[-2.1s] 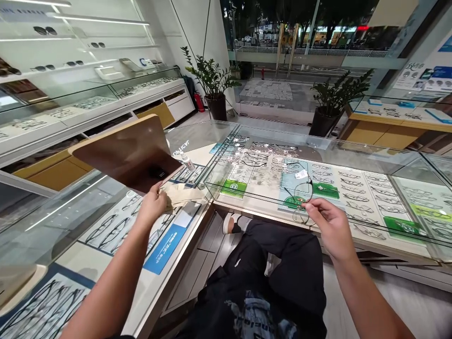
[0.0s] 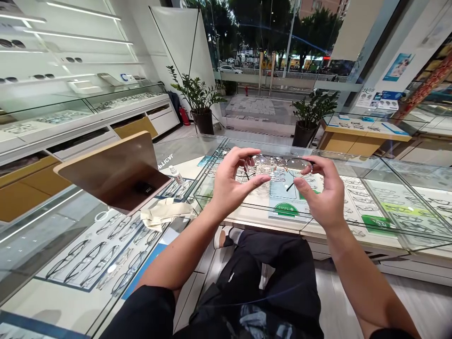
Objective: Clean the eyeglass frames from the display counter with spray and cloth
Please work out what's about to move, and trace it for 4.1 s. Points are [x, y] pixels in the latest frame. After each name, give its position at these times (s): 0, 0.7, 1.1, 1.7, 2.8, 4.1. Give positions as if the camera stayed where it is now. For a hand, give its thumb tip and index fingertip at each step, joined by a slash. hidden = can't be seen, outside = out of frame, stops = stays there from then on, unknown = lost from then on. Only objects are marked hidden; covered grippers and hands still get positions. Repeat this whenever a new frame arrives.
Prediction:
thin metal-rimmed eyeglasses: [277, 168] [277, 170] [277, 169] [283, 171] [283, 179] [278, 220]
left hand: [271, 180]/[261, 153] [272, 182]/[259, 158] [269, 180]/[258, 160] [273, 180]/[262, 160] [274, 188]/[262, 168] [268, 227]/[272, 208]
right hand: [293, 178]/[303, 160] [294, 180]/[306, 163] [293, 181]/[308, 165] [296, 182]/[314, 167] [293, 192]/[310, 179] [281, 220]/[279, 220]

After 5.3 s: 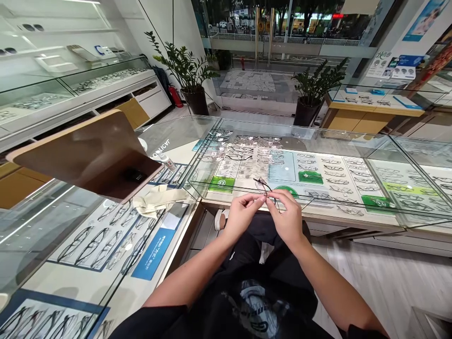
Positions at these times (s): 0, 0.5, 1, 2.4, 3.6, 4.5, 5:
thin metal-rimmed eyeglasses: [268, 194] [260, 188] [242, 158] [234, 161] stops
thin dark-rimmed eyeglasses with tag: [239, 154] [239, 154] hidden [239, 148] [263, 170] stops
left hand: [267, 199]/[267, 201] [258, 188]/[256, 190] [236, 163]/[236, 163] [236, 153]/[237, 154] [261, 170]/[261, 170] [264, 175]/[262, 174] [258, 171]/[256, 172]
right hand: [269, 199]/[266, 197] [271, 196]/[268, 194] [307, 166]/[306, 182] [303, 168]/[302, 178] [269, 175]/[275, 172] [266, 177]/[272, 173] [281, 173]/[283, 171]

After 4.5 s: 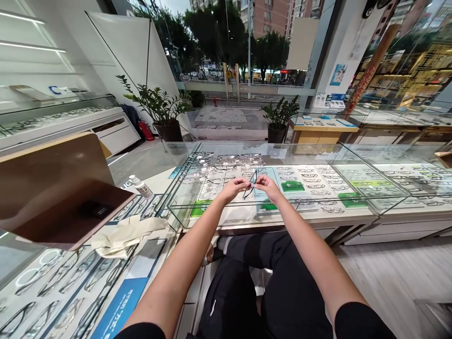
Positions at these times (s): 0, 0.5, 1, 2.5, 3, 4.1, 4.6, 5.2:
thin dark-rimmed eyeglasses with tag: [251, 185] [249, 182] [248, 181] [245, 179] [235, 200] [265, 220] [259, 218] [244, 232]
small white spray bottle: [141, 186] [141, 186] [141, 186] [141, 186] [141, 186] [134, 186] [182, 207] [225, 219]
left hand: [251, 185]/[249, 185] [245, 182]/[243, 184] [244, 180]/[243, 182] [241, 177]/[239, 179] [234, 203]/[235, 203] [152, 178]/[142, 184] [166, 184]/[188, 216] [238, 206]/[229, 226]
right hand: [253, 186]/[259, 183] [266, 181]/[268, 179] [261, 179]/[261, 179] [255, 183]/[257, 183] [232, 208]/[232, 205] [262, 223]/[258, 226] [258, 220]/[252, 224] [248, 228]/[242, 236]

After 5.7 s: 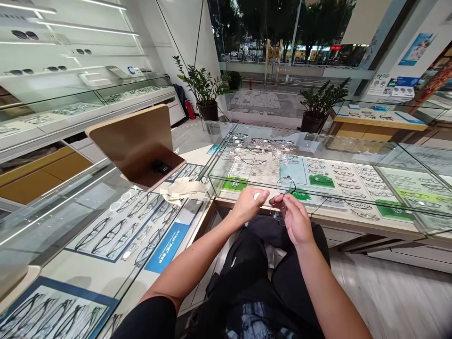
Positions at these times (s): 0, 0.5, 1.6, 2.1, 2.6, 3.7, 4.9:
thin dark-rimmed eyeglasses with tag: [285, 197] [286, 192] [292, 195] [290, 200] [291, 202] [275, 196] [259, 201]
small white spray bottle: [256, 198] [243, 176] [195, 154] stops
cream cleaning cloth: [182, 190] [182, 190] [182, 190] [184, 189] [181, 191] [270, 186] [266, 192]
left hand: [269, 191]/[255, 205] [249, 170]/[248, 185] [201, 160]/[193, 153] [175, 183]/[163, 186] [172, 183]/[163, 187] [266, 181]/[265, 185] [264, 188]/[259, 197]
right hand: [283, 197]/[277, 202] [287, 195]/[280, 198] [293, 197]/[287, 200] [293, 201]/[288, 204] [293, 202]/[288, 205] [276, 195]/[270, 202] [258, 199]/[252, 206]

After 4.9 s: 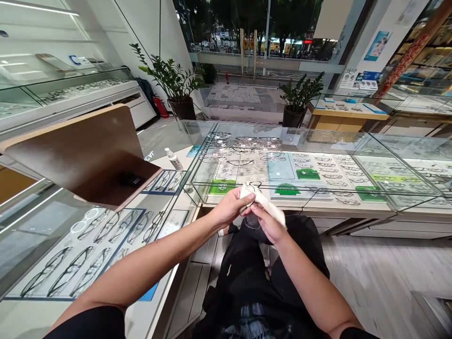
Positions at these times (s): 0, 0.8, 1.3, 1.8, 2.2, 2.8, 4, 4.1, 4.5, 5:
thin dark-rimmed eyeglasses with tag: [252, 207] [250, 207] [249, 209] [250, 207] [253, 204] [264, 187] [259, 194] [260, 194] [257, 194] [259, 190]
cream cleaning cloth: [261, 201] [255, 197] [254, 199] [253, 194] [251, 191] [254, 207] [259, 207] [259, 208] [250, 215] [250, 214]
left hand: [257, 194]/[251, 202] [251, 185]/[251, 200] [254, 191]/[252, 200] [255, 195]/[253, 199] [248, 183]/[250, 191] [258, 196]/[261, 208] [261, 200]/[260, 202] [263, 206]/[261, 202] [257, 194]/[254, 205] [259, 198]/[254, 207]
right hand: [251, 205]/[246, 213] [251, 205]/[246, 210] [249, 208]/[243, 213] [251, 206]/[245, 213] [256, 202]/[252, 208] [265, 187]/[260, 190] [261, 192]/[263, 194] [261, 192]/[262, 194] [257, 195]/[258, 197] [258, 195]/[259, 196]

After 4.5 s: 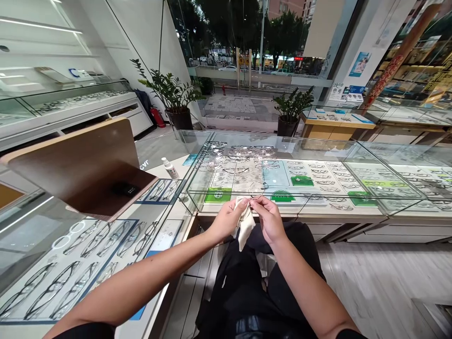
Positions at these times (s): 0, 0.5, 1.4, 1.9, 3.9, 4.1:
thin dark-rimmed eyeglasses with tag: [251, 201] [254, 197] [264, 192] [257, 204] [239, 232] [236, 241]
cream cleaning cloth: [245, 222] [244, 221] [246, 204] [235, 229] [238, 233] [237, 237]
left hand: [251, 200]/[249, 212] [253, 204]/[249, 213] [243, 189]/[248, 199] [244, 204]/[244, 214] [246, 213]/[242, 220] [247, 224]/[242, 231]
right hand: [251, 202]/[252, 204] [253, 202]/[254, 203] [269, 191]/[268, 193] [264, 211]/[260, 217] [258, 233]/[253, 237] [251, 241]/[249, 242]

